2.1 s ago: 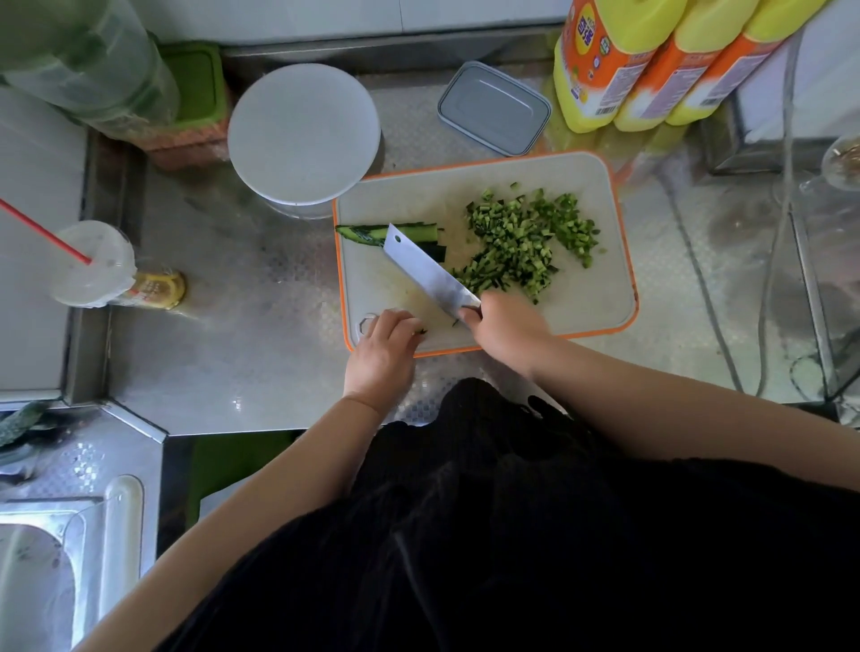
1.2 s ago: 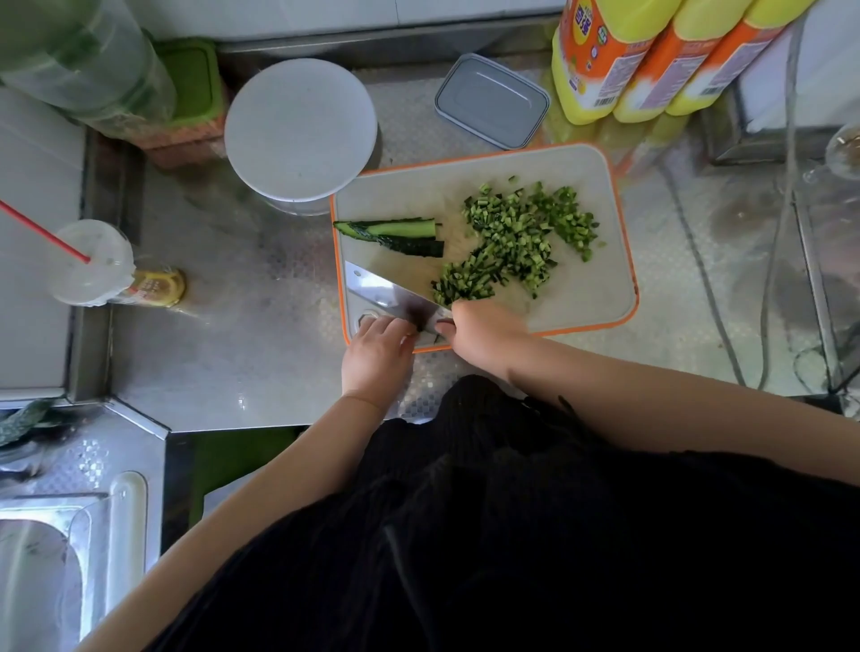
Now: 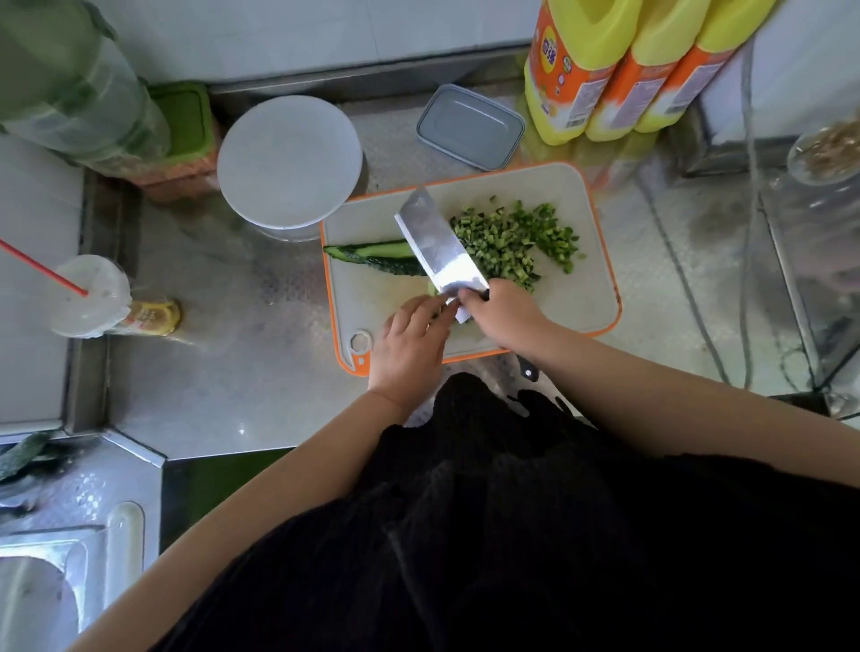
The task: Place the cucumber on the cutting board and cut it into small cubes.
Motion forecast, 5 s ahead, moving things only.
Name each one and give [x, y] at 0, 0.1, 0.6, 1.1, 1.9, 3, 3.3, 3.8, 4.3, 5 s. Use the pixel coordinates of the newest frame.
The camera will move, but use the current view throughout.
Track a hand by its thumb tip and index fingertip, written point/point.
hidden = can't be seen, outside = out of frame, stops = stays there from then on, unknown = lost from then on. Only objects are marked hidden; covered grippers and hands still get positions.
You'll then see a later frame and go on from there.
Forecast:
steel cleaver with black handle: [447, 258] [468, 252] [493, 253] [520, 239] [433, 348] [483, 288] [472, 302] [486, 254] [505, 280] [548, 284]
bunch of long cucumber slices: [379, 255] [379, 255] [379, 255] [379, 255] [379, 255] [384, 261] [384, 263] [390, 259] [400, 268] [400, 268]
left hand: [438, 333]/[447, 305] [435, 336]/[445, 303] [449, 288]/[448, 287] [443, 318]/[461, 288] [362, 258]/[373, 233] [385, 275]/[362, 261] [397, 277]/[359, 258] [378, 260]/[360, 229] [534, 303]/[549, 272] [486, 244]/[484, 221]
right hand: [460, 286]/[478, 311] [473, 275]/[487, 303] [507, 289]/[532, 309] [519, 278]/[531, 295] [461, 343]/[494, 359] [512, 307]/[535, 335] [501, 312]/[529, 337] [519, 276]/[546, 289] [535, 311]/[551, 289] [571, 318]/[598, 306]

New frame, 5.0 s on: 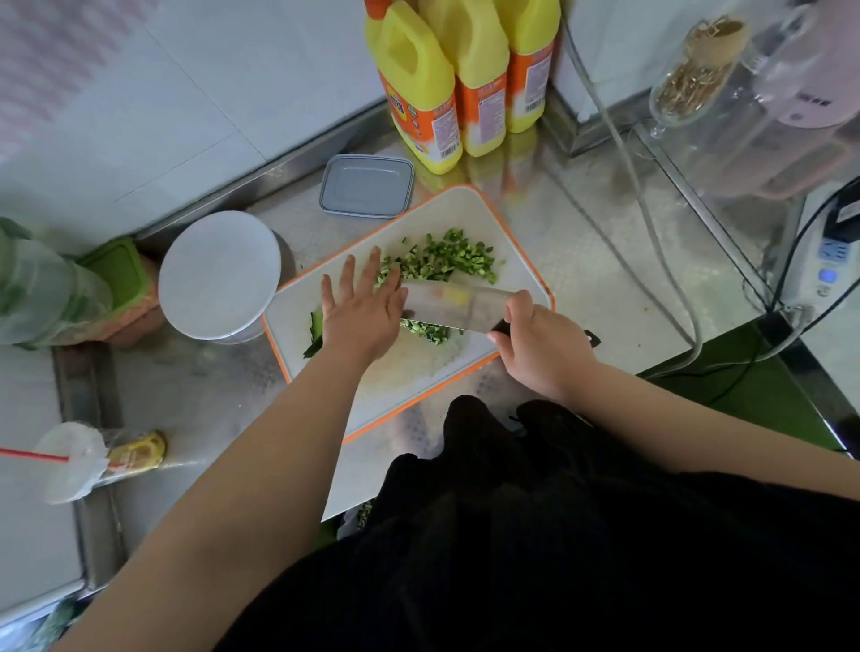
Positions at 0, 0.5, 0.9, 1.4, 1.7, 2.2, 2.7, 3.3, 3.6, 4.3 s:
steel cleaver with black handle: [464, 307] [443, 285] [430, 290] [401, 306] [387, 326] [376, 334] [372, 338] [383, 317] [382, 339] [371, 348]
bunch of long cucumber slices: [316, 333] [330, 325] [326, 333] [361, 354] [362, 359] [350, 364] [352, 364] [386, 381] [381, 379] [372, 370]
left hand: [398, 289]/[396, 267] [320, 310]/[313, 302] [344, 335]/[301, 339] [367, 368]/[369, 337] [371, 371]/[357, 349] [355, 380]/[342, 362] [365, 370]/[351, 354] [391, 385]/[384, 376] [380, 398]/[373, 374] [375, 386]/[368, 375]
right hand: [495, 330]/[517, 310] [485, 317]/[508, 306] [473, 319]/[494, 306] [445, 331]/[457, 312] [416, 347]/[423, 340] [399, 371]/[407, 366] [401, 363]/[412, 372] [408, 337]/[425, 342] [419, 352]/[439, 356] [416, 355]/[432, 354]

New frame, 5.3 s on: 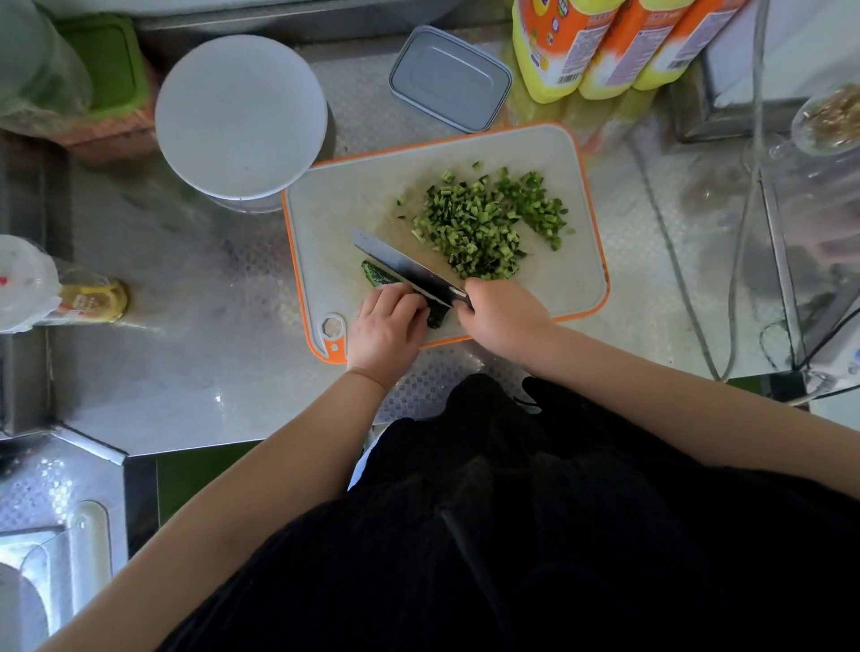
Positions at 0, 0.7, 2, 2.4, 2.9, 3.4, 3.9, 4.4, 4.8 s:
steel cleaver with black handle: [417, 274] [411, 282] [417, 284] [411, 283] [408, 284] [416, 275] [411, 285] [402, 285] [416, 268]
right hand: [459, 297]/[475, 309] [461, 312]/[474, 323] [461, 312]/[477, 321] [465, 312]/[470, 320] [457, 317]/[466, 323] [453, 310]/[472, 320] [457, 315]/[469, 324] [457, 319]/[459, 328] [449, 307]/[471, 317]

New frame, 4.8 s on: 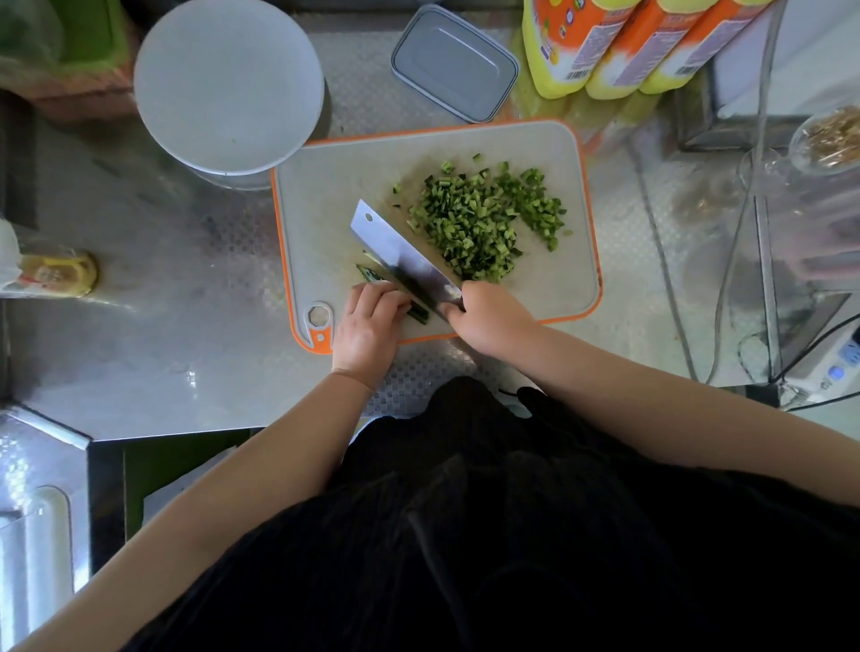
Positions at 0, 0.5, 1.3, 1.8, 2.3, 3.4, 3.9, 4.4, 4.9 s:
steel cleaver with black handle: [410, 261] [399, 276] [394, 277] [404, 272] [394, 283] [413, 322] [407, 312] [466, 231] [466, 231]
bunch of long cucumber slices: [398, 288] [399, 291] [401, 285] [395, 293] [406, 274] [413, 277] [420, 286] stops
left hand: [397, 301]/[399, 297] [388, 310]/[398, 300] [387, 313]/[396, 301] [390, 312]/[395, 305] [388, 313]/[393, 308] [411, 291]/[392, 302] [429, 239]/[415, 252] [429, 269]/[442, 250] [422, 255]/[436, 250]
right hand: [442, 303]/[463, 314] [442, 311]/[457, 319] [447, 317]/[448, 323] [441, 308]/[463, 322] [443, 319]/[447, 319] [432, 335]/[448, 299] [436, 328]/[449, 312] [490, 286]/[503, 283] [492, 286]/[503, 282]

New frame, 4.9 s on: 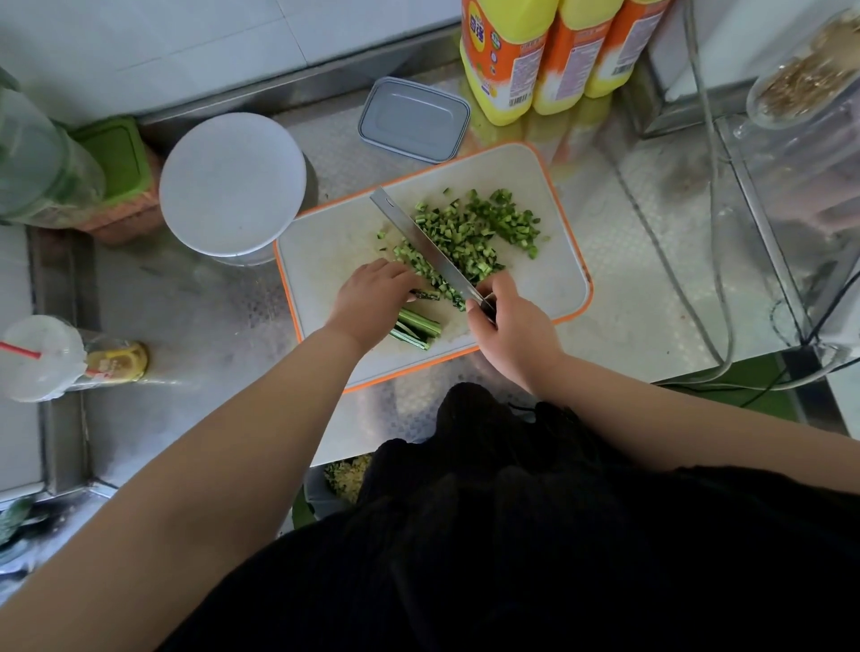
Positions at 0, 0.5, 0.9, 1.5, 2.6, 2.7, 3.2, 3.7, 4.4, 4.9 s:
steel cleaver with black handle: [437, 257] [428, 260] [429, 264] [427, 261] [429, 271] [423, 272] [412, 287] [419, 269] [405, 291] [399, 291]
bunch of long cucumber slices: [413, 321] [411, 321] [415, 324] [415, 317] [403, 305] [403, 303] [406, 296] [405, 306] stops
left hand: [410, 287]/[423, 280] [388, 315]/[403, 307] [420, 349]/[420, 286] [416, 331]/[409, 299] [408, 321]/[386, 292] [414, 317]/[389, 292] [408, 304]/[401, 304] [409, 313]/[400, 310] [408, 313]/[402, 316] [404, 317]/[399, 319]
right hand: [470, 301]/[482, 296] [463, 307]/[475, 303] [462, 307]/[475, 304] [463, 306]/[476, 299] [462, 305]/[473, 302] [459, 303]/[473, 306] [466, 312]/[469, 320] [454, 299]/[472, 311] [459, 319]/[463, 321] [447, 314]/[460, 322]

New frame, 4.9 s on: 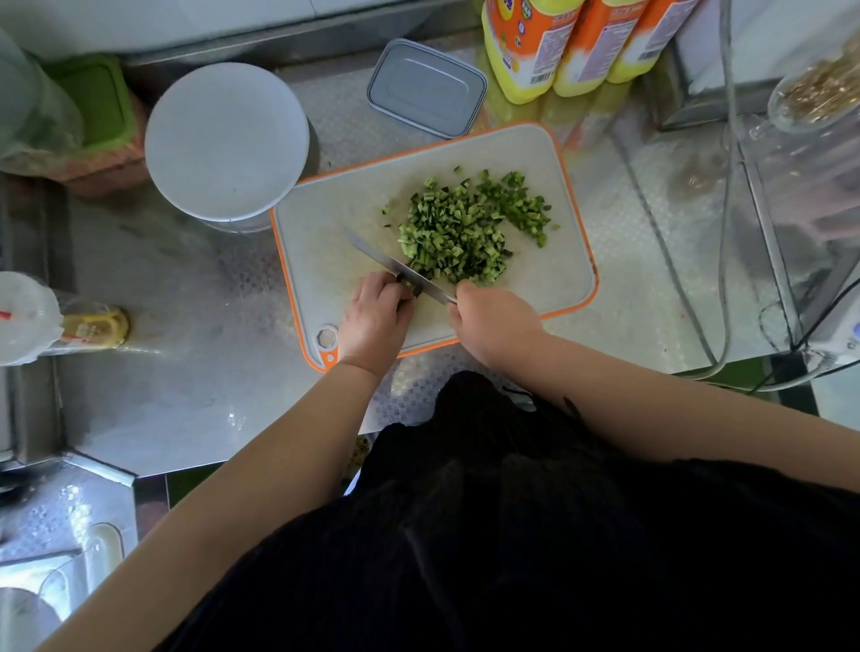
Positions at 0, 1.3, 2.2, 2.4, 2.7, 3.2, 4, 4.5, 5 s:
steel cleaver with black handle: [406, 272] [418, 278] [406, 288] [420, 274] [404, 292] [419, 271] [413, 284] [390, 300] [395, 296]
bunch of long cucumber slices: [406, 286] [407, 294] [403, 297] [402, 300] [398, 298] [405, 303] [400, 313] stops
left hand: [407, 298]/[401, 300] [404, 301]/[401, 302] [402, 309]/[396, 310] [403, 310]/[398, 311] [401, 311]/[397, 313] [401, 313]/[397, 315] [394, 322]/[391, 323] stops
right hand: [453, 299]/[466, 308] [456, 308]/[467, 321] [453, 314]/[461, 323] [455, 304]/[468, 317] [448, 317]/[460, 323] [455, 302]/[468, 312] [447, 314]/[461, 322] [437, 324]/[449, 327] [439, 319]/[454, 326]

